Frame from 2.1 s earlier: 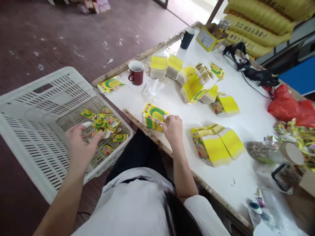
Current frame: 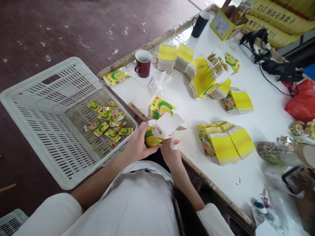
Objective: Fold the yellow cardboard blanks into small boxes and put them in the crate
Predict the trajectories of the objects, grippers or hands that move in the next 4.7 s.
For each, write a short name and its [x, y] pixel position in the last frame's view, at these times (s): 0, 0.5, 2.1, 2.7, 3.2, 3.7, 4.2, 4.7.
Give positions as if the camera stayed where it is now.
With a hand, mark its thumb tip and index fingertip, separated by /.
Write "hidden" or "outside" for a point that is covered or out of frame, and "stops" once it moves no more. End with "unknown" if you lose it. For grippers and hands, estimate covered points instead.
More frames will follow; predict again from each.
yellow cardboard box blank: [159, 131] [157, 138] hidden [86, 128] stops
yellow cardboard box blank: [163, 107] [163, 107] [164, 109] [162, 110] [144, 127] [147, 140] [157, 136] [158, 134]
left hand: [160, 145]/[155, 125] [154, 148]/[156, 125] [133, 132]/[129, 124] [154, 142]/[153, 129] [146, 131]/[145, 124] [148, 153]/[149, 127] [155, 149]/[151, 127] [156, 147]/[150, 128]
right hand: [167, 135]/[152, 127] [155, 140]/[152, 126] [170, 119]/[170, 117] [166, 125]/[170, 121] [148, 140]/[154, 135] [160, 140]/[150, 145] [168, 130]/[163, 134] [167, 137]/[154, 129]

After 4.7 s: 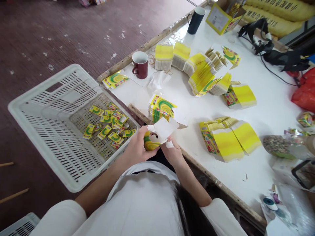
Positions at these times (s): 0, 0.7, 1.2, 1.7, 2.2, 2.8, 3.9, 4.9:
yellow cardboard box blank: [158, 134] [155, 134] [154, 135] [155, 136] [124, 122] [128, 134] stops
yellow cardboard box blank: [164, 106] [164, 106] [164, 106] [164, 106] [166, 106] [164, 109] [148, 139] [160, 134]
left hand: [158, 146]/[151, 128] [148, 143]/[151, 127] [150, 141]/[152, 127] [152, 144]/[153, 128] [126, 134]/[119, 116] [153, 138]/[150, 127] [150, 158]/[151, 127] [159, 146]/[156, 127]
right hand: [168, 136]/[155, 129] [161, 137]/[157, 122] [159, 141]/[157, 137] [159, 145]/[160, 129] [165, 121]/[169, 113] [170, 118]/[172, 115] [157, 142]/[148, 146] [171, 138]/[154, 126]

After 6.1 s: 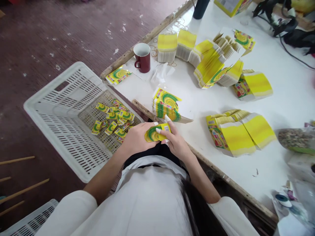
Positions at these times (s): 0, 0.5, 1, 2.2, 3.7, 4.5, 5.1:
left hand: [157, 140]/[158, 125] [155, 138]/[156, 124] [156, 139]/[157, 124] [159, 138]/[158, 123] [161, 140]/[160, 129] [163, 144]/[159, 125] [162, 139]/[161, 126]
right hand: [162, 139]/[156, 130] [159, 139]/[158, 132] [159, 140]/[158, 133] [160, 136]/[158, 132] [166, 127]/[165, 122] [179, 128]/[166, 115] [166, 126]/[162, 115]

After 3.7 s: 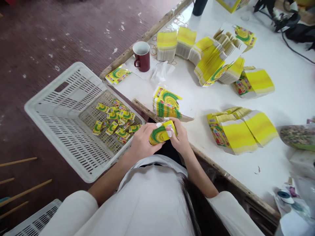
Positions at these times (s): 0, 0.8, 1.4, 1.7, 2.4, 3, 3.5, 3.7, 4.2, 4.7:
yellow cardboard box blank: [162, 132] [162, 131] [160, 131] [123, 120] hidden hidden hidden hidden hidden hidden
yellow cardboard box blank: [168, 99] [168, 99] [168, 99] [169, 99] [170, 102] [171, 104] [141, 120] [141, 121] [157, 118] [150, 132]
left hand: [162, 139]/[160, 129] [164, 143]/[160, 124] [163, 138]/[162, 125] [130, 131]/[117, 115] [162, 115]/[168, 96] [169, 120]/[164, 88] [129, 114]/[143, 112] [120, 118]/[143, 115] [153, 116]/[152, 117] [130, 123]/[141, 105]
right hand: [167, 126]/[165, 121] [180, 126]/[166, 114] [167, 125]/[163, 114] [176, 109]/[177, 104] [175, 109]/[176, 105] [180, 114]/[181, 109] [154, 134]/[157, 134] [145, 140]/[152, 133] [160, 126]/[164, 122] [171, 131]/[158, 131]

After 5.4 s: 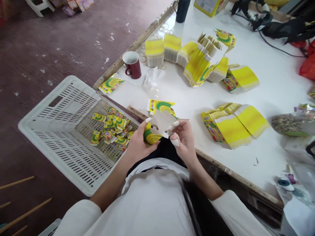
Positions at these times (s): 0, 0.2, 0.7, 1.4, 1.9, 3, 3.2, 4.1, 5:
yellow cardboard box blank: [158, 128] [160, 136] [165, 135] [155, 134] [155, 133] [158, 129] [160, 131] [160, 134] hidden
yellow cardboard box blank: [162, 107] [162, 107] [162, 107] [162, 107] [162, 107] [162, 107] [162, 107] [162, 107] [158, 113]
left hand: [158, 142]/[149, 121] [162, 148]/[156, 127] [161, 147]/[162, 130] [155, 142]/[153, 126] [155, 141]/[151, 122] [152, 132]/[147, 124] [156, 136]/[151, 127] [160, 140]/[157, 125] [150, 139]/[149, 124]
right hand: [169, 134]/[171, 129] [167, 125]/[160, 133] [163, 132]/[157, 123] [162, 137]/[156, 131] [162, 141]/[158, 134] [169, 131]/[167, 114] [169, 130]/[167, 116] [166, 131]/[163, 118] [166, 125]/[169, 120]

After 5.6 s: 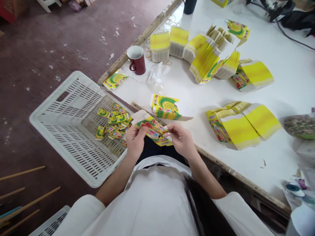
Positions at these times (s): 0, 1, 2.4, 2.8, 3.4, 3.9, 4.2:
yellow cardboard box blank: [152, 128] [165, 139] [159, 131] [160, 131] [161, 130] [164, 132] [154, 132]
left hand: [147, 127]/[147, 124] [171, 150]/[162, 124] [159, 141]/[155, 124] [159, 139]/[155, 124] [157, 132]/[151, 125] [161, 134]/[154, 127] [146, 129]/[140, 124]

